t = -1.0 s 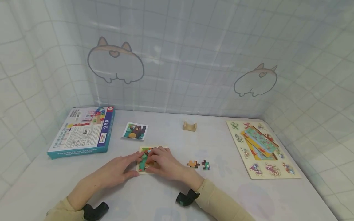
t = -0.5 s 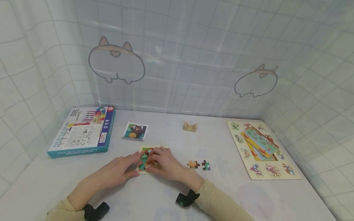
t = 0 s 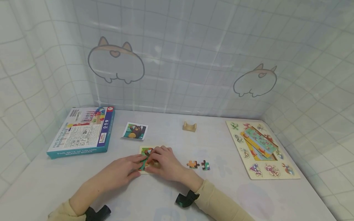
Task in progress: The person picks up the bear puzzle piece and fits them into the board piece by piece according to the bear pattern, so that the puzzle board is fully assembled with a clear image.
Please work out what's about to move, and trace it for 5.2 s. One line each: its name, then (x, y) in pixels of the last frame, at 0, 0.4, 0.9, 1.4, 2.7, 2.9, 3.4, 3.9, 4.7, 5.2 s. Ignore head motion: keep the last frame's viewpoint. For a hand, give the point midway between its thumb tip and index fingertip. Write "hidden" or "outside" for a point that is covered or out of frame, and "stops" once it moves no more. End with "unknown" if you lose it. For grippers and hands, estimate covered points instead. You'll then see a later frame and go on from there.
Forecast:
right hand: (141, 169) (147, 164) (150, 161) (152, 160) (185, 156) (188, 158) (189, 166) stops

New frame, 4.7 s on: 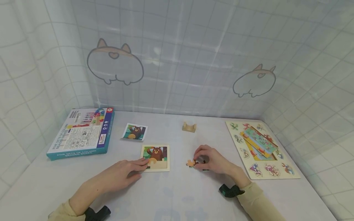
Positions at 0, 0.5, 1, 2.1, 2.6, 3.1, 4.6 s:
orange and brown puzzle piece: (191, 163) (191, 163) (191, 162) (156, 155) (153, 160) stops
right hand: (190, 166) (189, 167) (189, 165) (155, 160) (150, 163) (151, 166) (151, 167)

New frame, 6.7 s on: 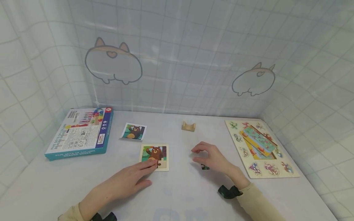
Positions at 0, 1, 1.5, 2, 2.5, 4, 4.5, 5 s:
green and brown puzzle piece: (205, 167) (205, 165) (204, 164) (204, 164) (195, 158) (165, 162) stops
right hand: (187, 158) (201, 168) (202, 168) (201, 168) (192, 163) (160, 166) stops

